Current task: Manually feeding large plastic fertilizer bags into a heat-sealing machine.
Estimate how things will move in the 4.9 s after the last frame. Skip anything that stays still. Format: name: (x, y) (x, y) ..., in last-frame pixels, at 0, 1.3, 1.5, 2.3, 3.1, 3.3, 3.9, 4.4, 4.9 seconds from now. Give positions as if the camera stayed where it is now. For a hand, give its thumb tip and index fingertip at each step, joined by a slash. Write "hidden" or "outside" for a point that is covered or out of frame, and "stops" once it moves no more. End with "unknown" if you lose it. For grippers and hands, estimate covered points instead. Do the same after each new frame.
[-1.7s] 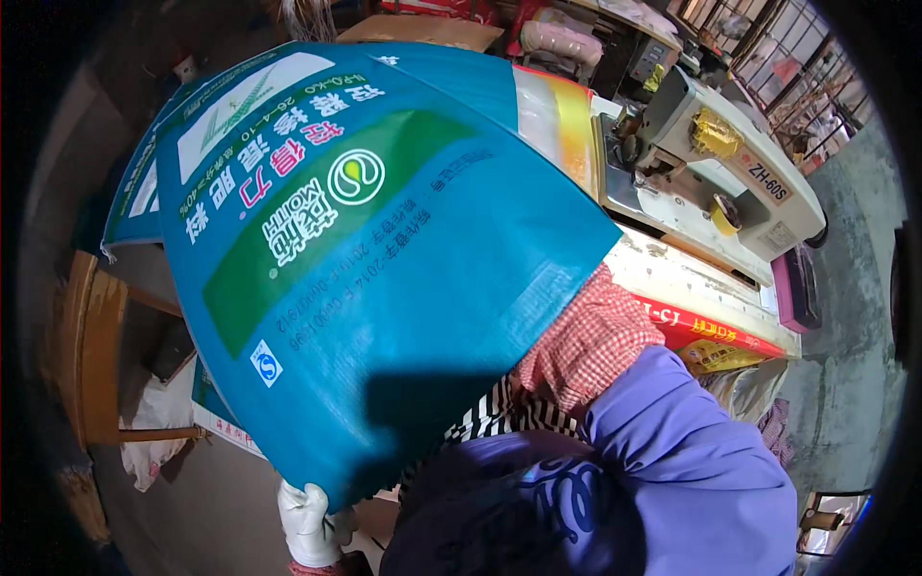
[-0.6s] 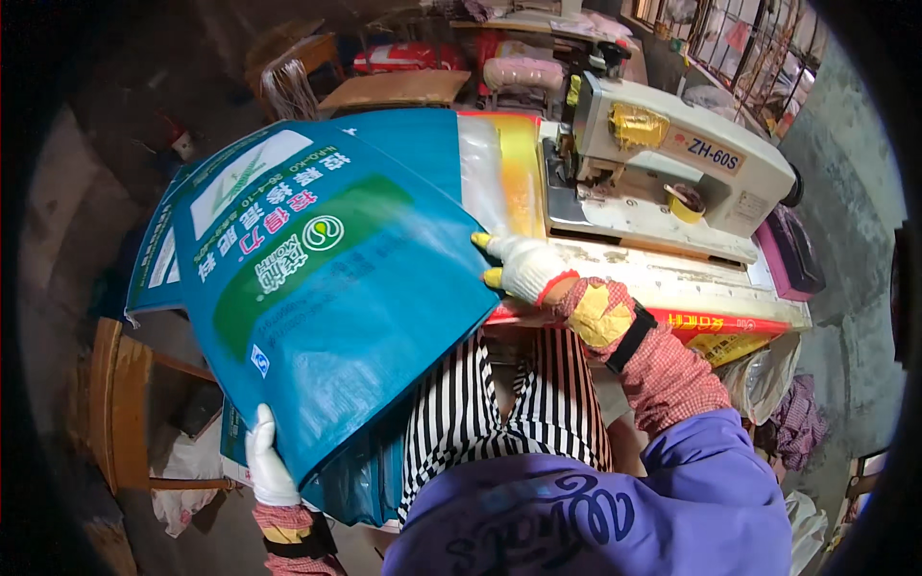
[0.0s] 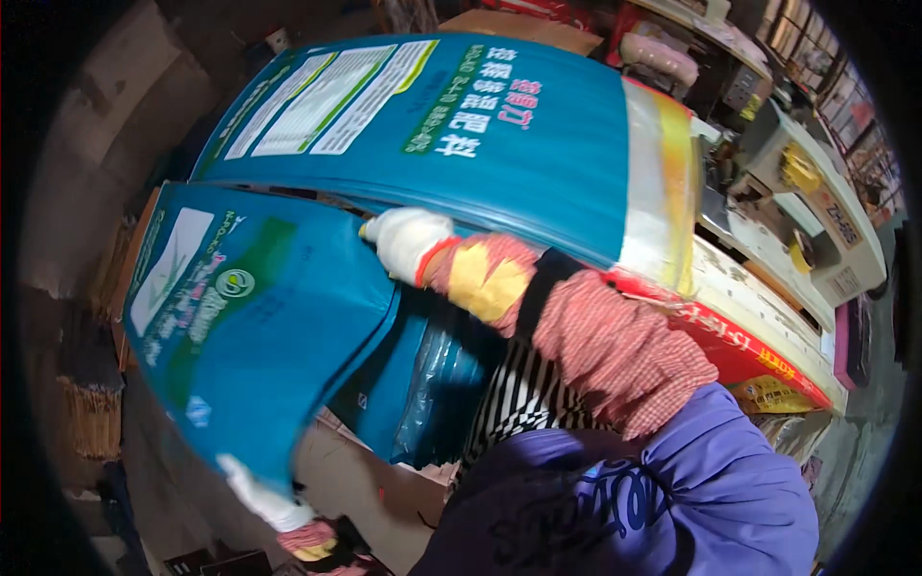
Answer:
teal fertilizer bag: (252, 310) (373, 328) (581, 386) stops
teal fertilizer bag: (432, 130) (432, 130) (432, 130) (476, 131) (442, 121) (455, 133) (415, 133) (448, 147) (405, 204)
left hand: (226, 467)/(227, 445) (375, 424)/(368, 421) (402, 324)/(397, 317) (617, 272)/(625, 274) (588, 204)/(573, 204) (513, 132)/(501, 135) (364, 113)/(335, 98) (464, 467)/(485, 424) (695, 119)/(726, 107)
right hand: (399, 248)/(388, 235) (483, 276)/(493, 282) (499, 328)/(496, 324) (671, 237)/(649, 255) (615, 199)/(600, 241) (630, 239)/(634, 250) (587, 118)/(578, 124) (663, 95)/(633, 91) (576, 98)/(572, 87)

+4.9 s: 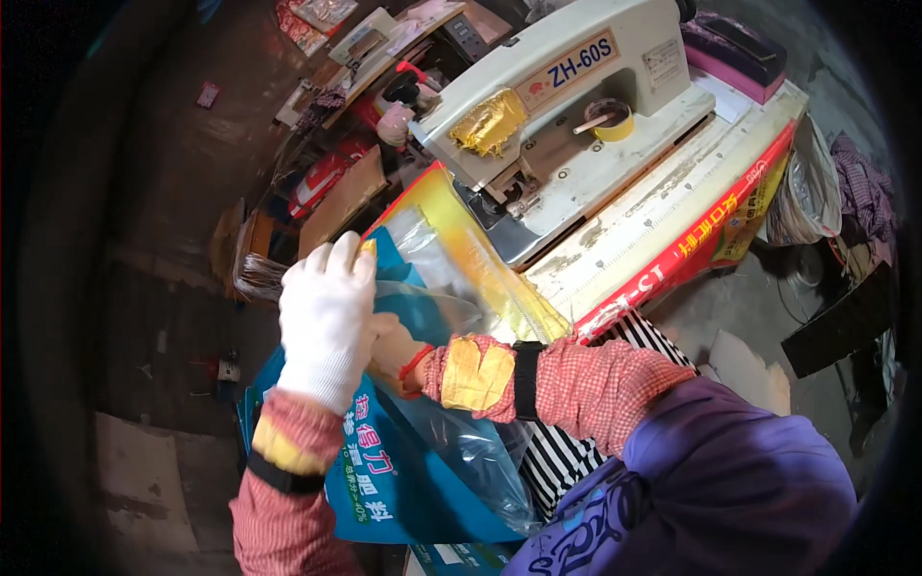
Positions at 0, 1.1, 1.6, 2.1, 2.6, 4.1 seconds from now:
teal fertilizer bag: (389, 454) (386, 399) (417, 383) (411, 399) (391, 431) (496, 366)
left hand: (383, 300)/(378, 262) (319, 134)/(318, 131) (330, 138)/(328, 138) (345, 139)/(343, 140) (340, 144)/(336, 145) (453, 191)/(455, 188)
right hand: (356, 347)/(350, 336) (501, 498)/(501, 489) (605, 357)/(601, 331) (519, 335)/(510, 335) (468, 341)/(450, 319) (583, 331)/(603, 336)

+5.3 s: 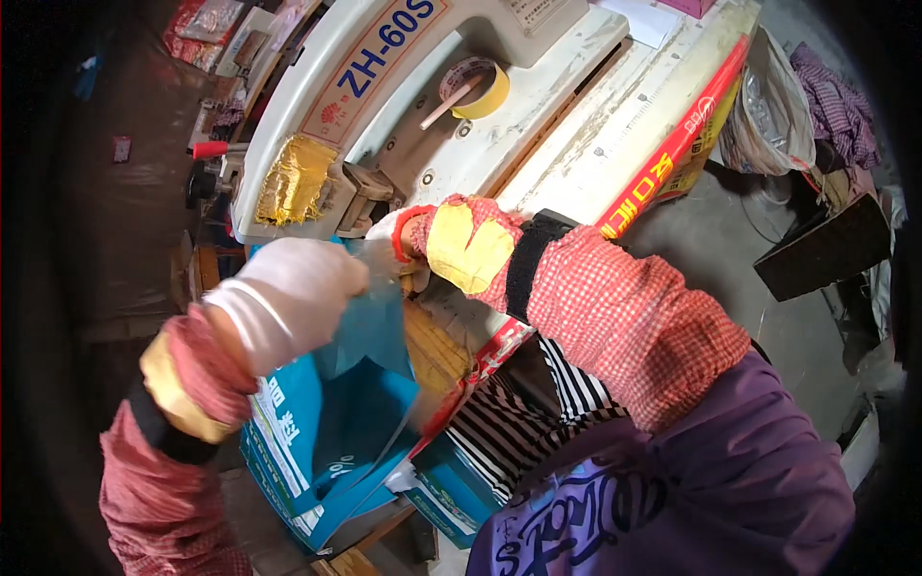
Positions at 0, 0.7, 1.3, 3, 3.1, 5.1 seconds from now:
teal fertilizer bag: (339, 382) (302, 382) (323, 391) (324, 374) (317, 372) (252, 340)
left hand: (377, 326)/(374, 319) (467, 534)/(458, 527) (487, 513)/(478, 507) (325, 414)/(271, 379) (300, 406)/(255, 369) (394, 312)/(390, 313)
right hand: (408, 278)/(399, 266) (407, 343)/(394, 328) (424, 330)/(420, 308) (405, 278)/(400, 299) (413, 273)/(407, 293) (383, 272)/(376, 272)

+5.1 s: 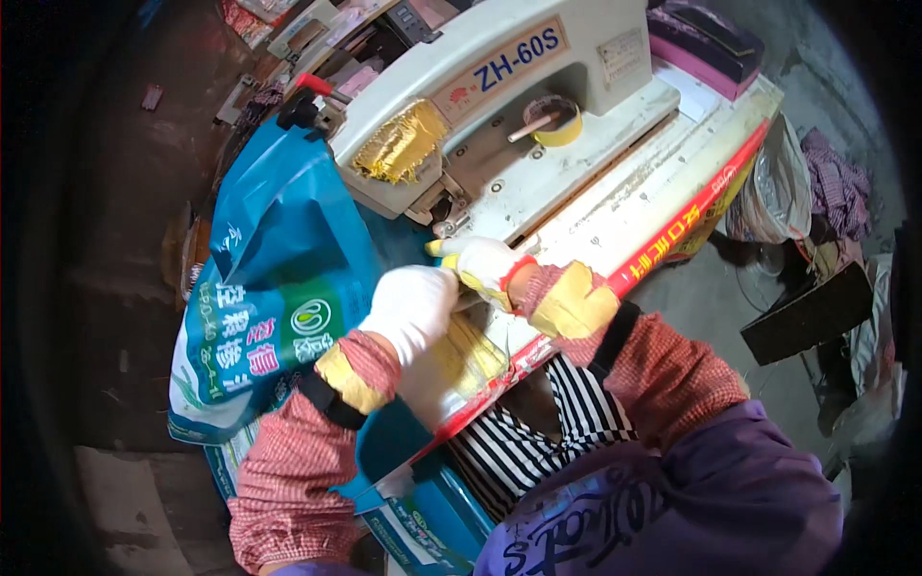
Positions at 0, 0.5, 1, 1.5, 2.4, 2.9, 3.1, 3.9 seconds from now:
teal fertilizer bag: (281, 295) (244, 317) (206, 378) (179, 410) (329, 466) (335, 526) (342, 529) (353, 514)
left hand: (444, 301)/(438, 302) (321, 417)/(314, 419) (272, 455)/(203, 418) (157, 444)/(138, 429) (398, 557)/(393, 547) outside outside outside
right hand: (436, 264)/(425, 264) (410, 281)/(390, 258) (362, 394)/(379, 374) (385, 318)/(382, 295) (426, 419)/(412, 407) (389, 424)/(386, 413) (363, 403)/(362, 393) (396, 482)/(393, 474)

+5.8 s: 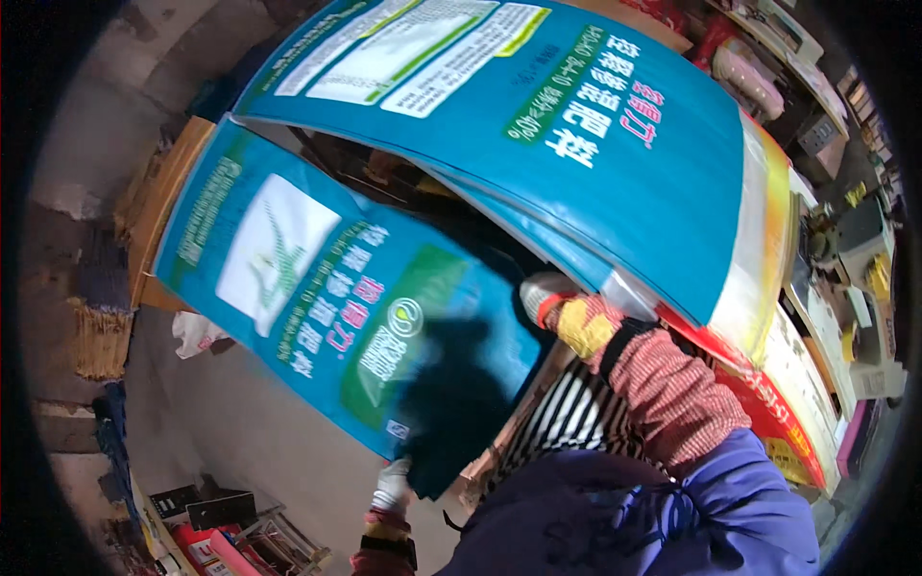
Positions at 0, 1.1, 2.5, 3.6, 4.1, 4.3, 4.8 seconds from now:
teal fertilizer bag: (360, 310) (436, 322) stops
teal fertilizer bag: (533, 115) (533, 115) (511, 96) (483, 111) (445, 158) (422, 166) (428, 145)
left hand: (407, 457)/(411, 449) (634, 290)/(619, 285) (757, 285)/(736, 266) (602, 436)/(588, 427) (836, 180)/(870, 184) (765, 179)/(765, 181) (780, 30)/(775, 24)
right hand: (542, 284)/(551, 283) (598, 369)/(581, 346) (746, 247)/(730, 249) (777, 110)/(748, 108) (698, 118)/(699, 107) (707, 179)/(685, 133) (589, 205)/(591, 201)

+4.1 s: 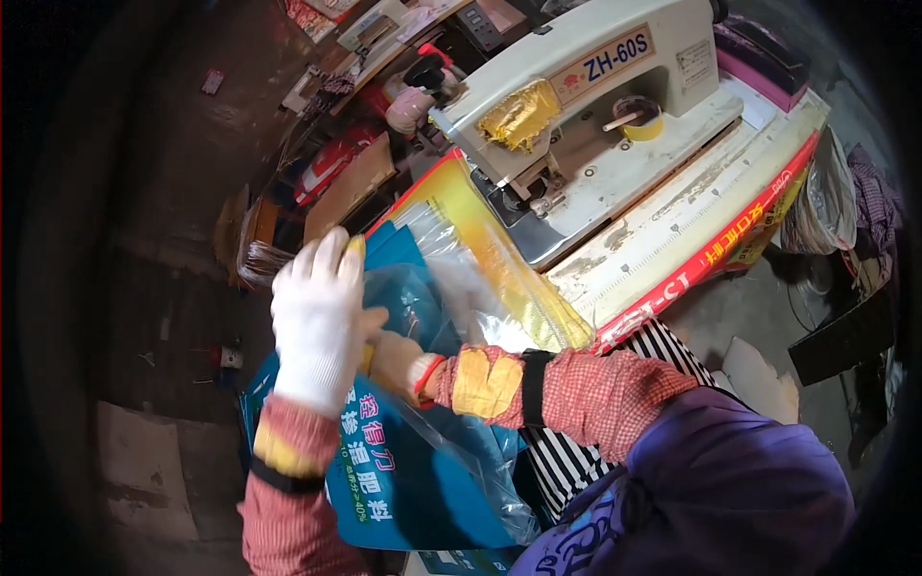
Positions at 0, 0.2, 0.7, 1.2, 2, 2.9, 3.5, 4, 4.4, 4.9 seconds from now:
teal fertilizer bag: (389, 454) (393, 466) (389, 451) (422, 386) (443, 390) (526, 380) (516, 379) (466, 342) (464, 328) (417, 349)
left hand: (368, 303)/(358, 248) (395, 341)/(402, 331) (277, 273)/(276, 268) (303, 143)/(302, 145) (350, 134)/(346, 137) (468, 215)/(476, 200) (475, 231)/(481, 221) (425, 159)/(416, 141) (482, 206)/(479, 205) (546, 303)/(490, 278)
right hand: (360, 365)/(359, 343) (373, 434)/(353, 420) (419, 435)/(418, 431) (556, 438)/(553, 433) (552, 329)/(555, 314) (650, 370)/(642, 357) (635, 357)/(660, 380) (558, 263)/(582, 267) (539, 249)/(527, 249) (531, 254)/(528, 244)

